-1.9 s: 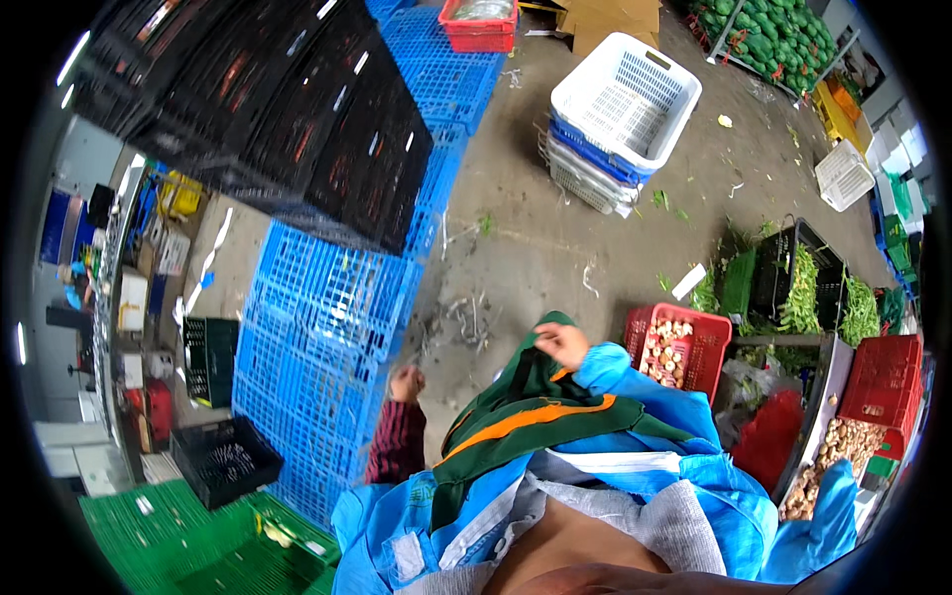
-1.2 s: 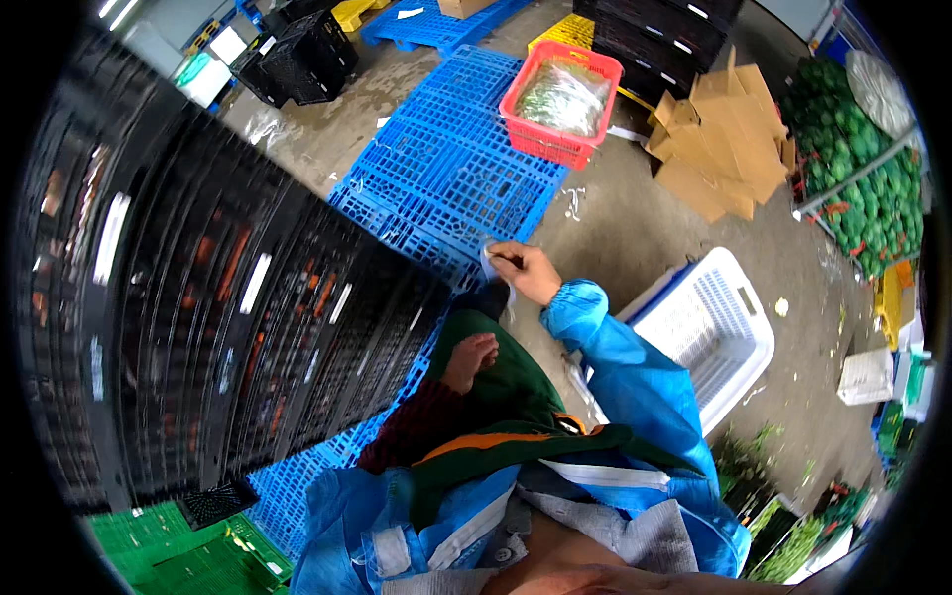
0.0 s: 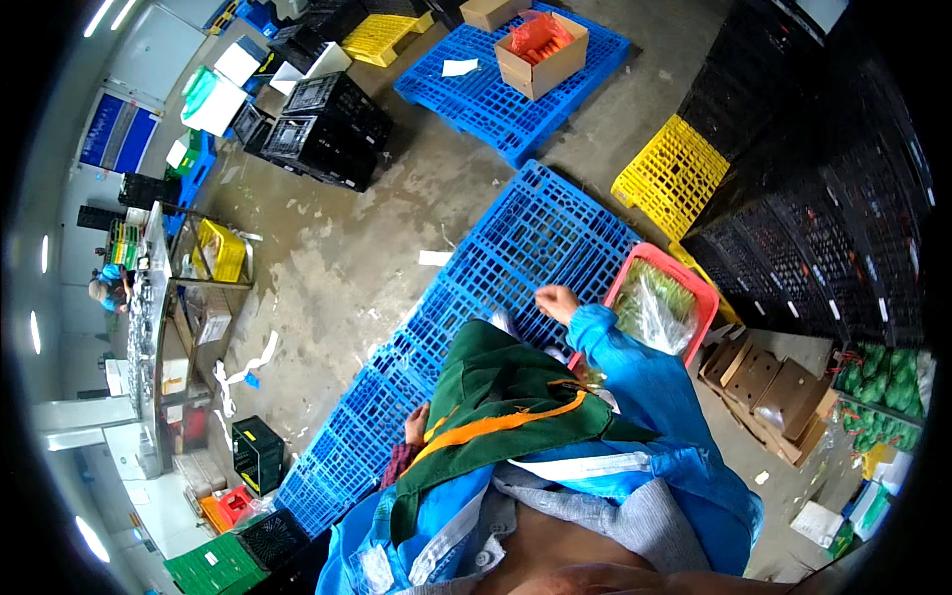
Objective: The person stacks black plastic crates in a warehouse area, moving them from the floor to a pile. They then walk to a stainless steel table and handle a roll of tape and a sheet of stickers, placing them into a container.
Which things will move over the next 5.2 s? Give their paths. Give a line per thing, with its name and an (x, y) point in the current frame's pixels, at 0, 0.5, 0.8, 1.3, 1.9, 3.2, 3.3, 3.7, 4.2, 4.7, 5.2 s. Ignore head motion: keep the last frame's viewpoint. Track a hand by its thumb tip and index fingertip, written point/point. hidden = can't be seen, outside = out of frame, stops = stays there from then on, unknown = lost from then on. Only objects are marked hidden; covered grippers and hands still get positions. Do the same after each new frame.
black folding plastic crate: hidden (435, 0) (435, 0) (435, 0) (435, 0) outside outside outside (408, 41) (392, 53) (386, 58)
left hand: (429, 406)/(430, 405) (387, 207)/(392, 212) (393, 96)/(395, 101) (382, 73)/(384, 80) (366, 20)/(368, 27) outside outside outside outside/(420, 3) (384, 15)/(385, 25) (386, 26)/(383, 34)
right hand: (536, 298)/(535, 296) (573, 208)/(570, 211) (548, 146)/(552, 148) outside outside outside outside outside (379, 6)/(377, 10) (371, 11)/(365, 15) (359, 12)/(348, 18)

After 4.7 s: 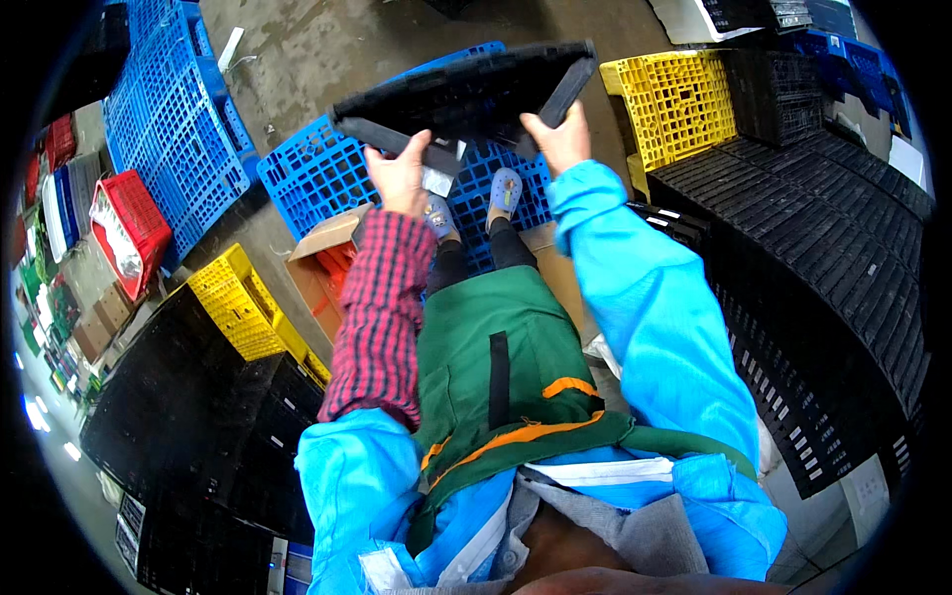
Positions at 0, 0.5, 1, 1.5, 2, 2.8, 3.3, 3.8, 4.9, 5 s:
black folding plastic crate: (464, 98) (460, 77) (450, 90) (450, 124) (464, 161) (471, 157) (478, 154) (424, 88) (142, 207) (150, 188)
left hand: (425, 134)/(389, 122) (364, 123)/(348, 104) (359, 129)/(338, 110) (359, 165)/(335, 148) (362, 212)/(338, 218) (355, 231)/(372, 220) (363, 227)/(378, 218) (359, 133)/(363, 133) (142, 239)/(144, 242) (139, 230)/(144, 238)
right hand: (528, 114)/(551, 95) (581, 90)/(598, 57) (470, 87)/(464, 75) (460, 105)/(457, 99) (548, 221)/(532, 216) (604, 197)/(576, 188) (606, 192)/(575, 183) (567, 140)/(554, 130) (354, 181)/(357, 187) (395, 179)/(399, 185)

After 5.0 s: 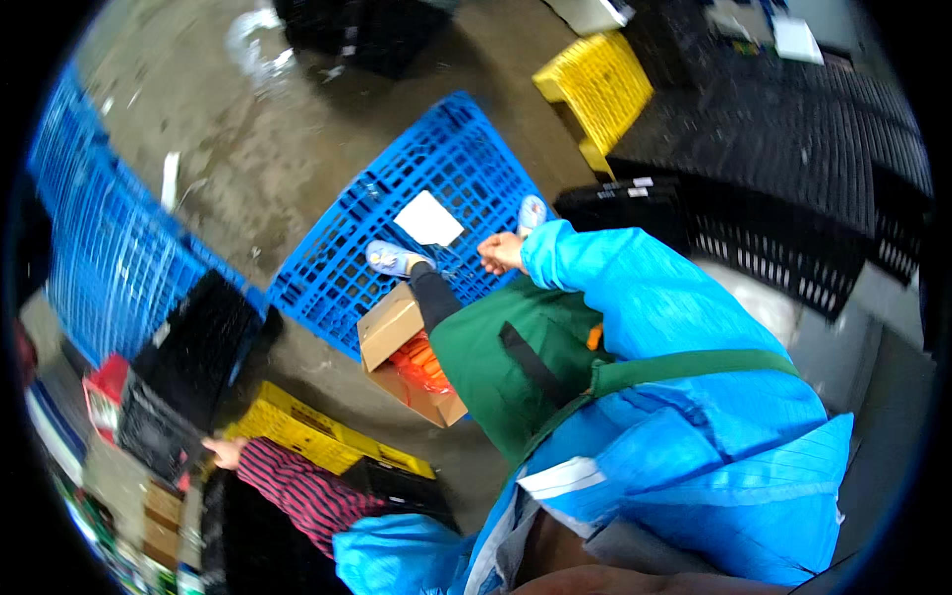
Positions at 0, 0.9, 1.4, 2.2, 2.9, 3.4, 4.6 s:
black folding plastic crate: (622, 213) (714, 202) (720, 206) (752, 168) (707, 163) (722, 147) (659, 108)
left hand: (202, 431)/(208, 435) (798, 192)/(793, 196) (781, 206)/(778, 205) (661, 263)/(663, 274) (527, 182)/(501, 182) (522, 210)/(488, 187) (503, 235)/(473, 228)
right hand: (479, 252)/(479, 255) (662, 207)/(674, 198) (657, 233)/(664, 211) (696, 194)/(698, 175) (589, 141)/(592, 130) (627, 144)/(636, 117) (536, 183)/(530, 183)

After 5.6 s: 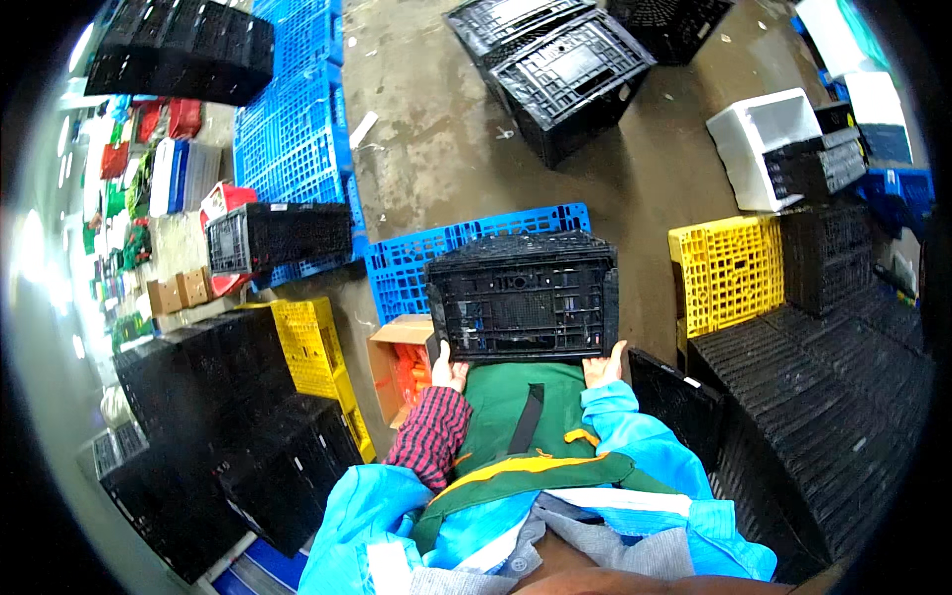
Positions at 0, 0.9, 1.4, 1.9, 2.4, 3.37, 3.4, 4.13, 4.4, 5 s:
black folding plastic crate: (524, 297) (546, 281) (483, 189) (277, 160) (272, 175) (295, 170) stops
black folding plastic crate: (678, 406) hidden hidden hidden hidden (699, 425) (698, 423) (673, 433) (686, 419) (627, 311)
left hand: (443, 341)/(452, 339) (441, 323)/(445, 317) (329, 216)/(335, 214) (230, 178)/(216, 177) (258, 171)/(250, 169) (551, 370)/(549, 356) (548, 367)/(545, 353) (555, 389)/(553, 376) (559, 390)/(555, 378) (537, 357)/(553, 363)
right hand: (626, 340)/(605, 332) (620, 325)/(611, 321) (531, 274)/(521, 269) (298, 174)/(292, 174) (356, 219)/(356, 223) (706, 419)/(723, 420) (705, 418)/(722, 417) (661, 438)/(673, 429) (674, 438)/(689, 422) (642, 327)/(656, 312)

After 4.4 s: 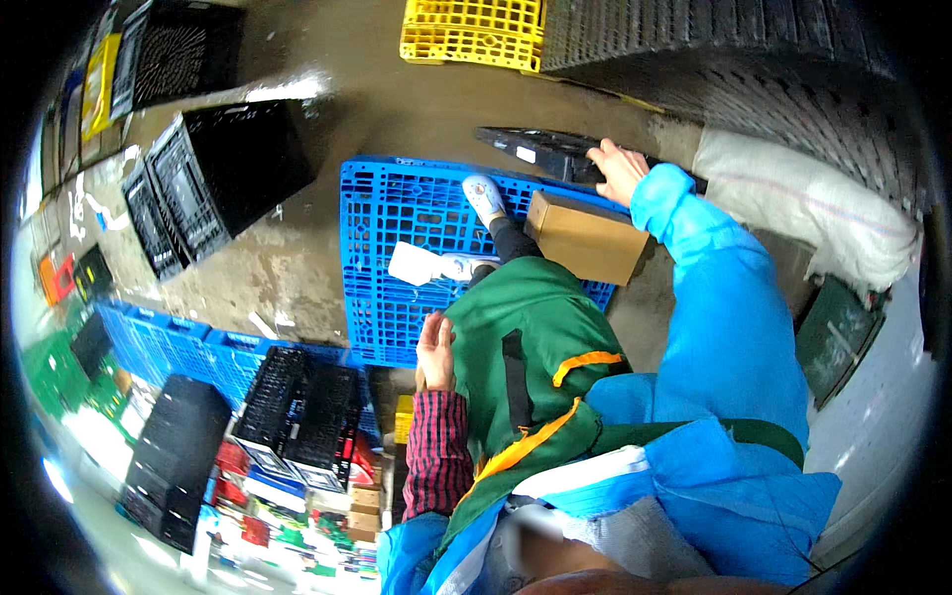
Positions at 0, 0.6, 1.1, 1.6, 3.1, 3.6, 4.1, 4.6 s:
black folding plastic crate: (580, 159) (329, 272) (334, 292) (319, 299) (364, 254) (357, 270) (367, 293) (367, 289)
left hand: (447, 323)/(441, 314) (394, 340)/(413, 320) (338, 339)/(323, 341) (330, 353)/(314, 345) (335, 372)/(313, 370) (340, 367)/(323, 368) (365, 372)/(367, 376) (367, 372)/(389, 373)
right hand: (603, 184)/(591, 153) (343, 266)/(342, 230) (351, 251)/(354, 224) (345, 253)/(321, 233) (411, 201)/(401, 199) (381, 245)/(377, 236) (431, 298)/(430, 301) (441, 210)/(441, 227)

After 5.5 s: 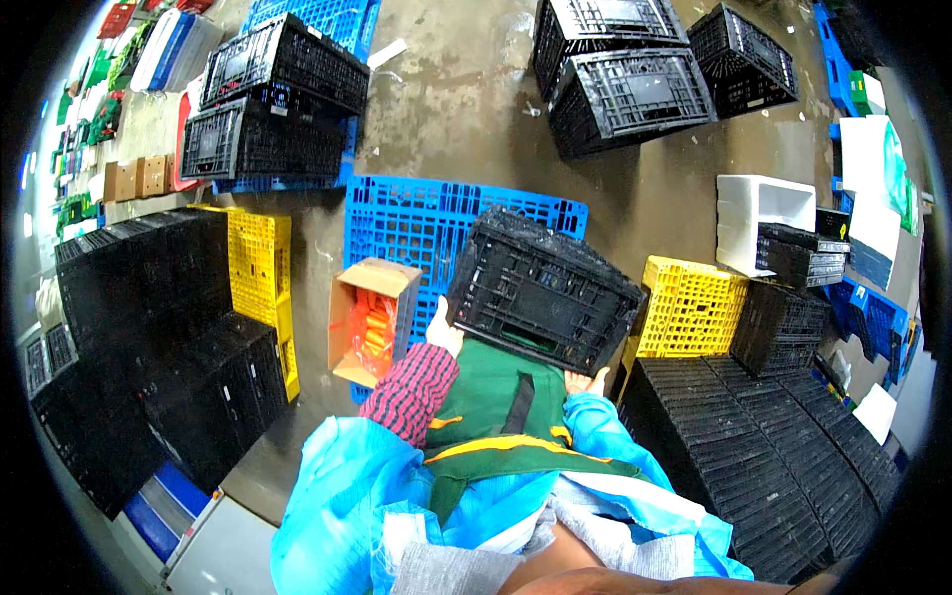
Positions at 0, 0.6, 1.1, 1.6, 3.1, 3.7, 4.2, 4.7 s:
black folding plastic crate: (546, 290) (552, 302) (458, 259) (353, 274) (442, 480) stops
left hand: (441, 299)/(454, 297) (495, 305)/(495, 306) (390, 258)/(393, 264) (349, 286)/(351, 284) (526, 329)/(519, 315) (563, 352)/(555, 337) (574, 362)/(567, 344) (732, 516)/(737, 502)
right hand: (612, 364)/(589, 354) (598, 346)/(586, 338) (515, 308)/(502, 301) (427, 328)/(425, 323) outside outside outside outside

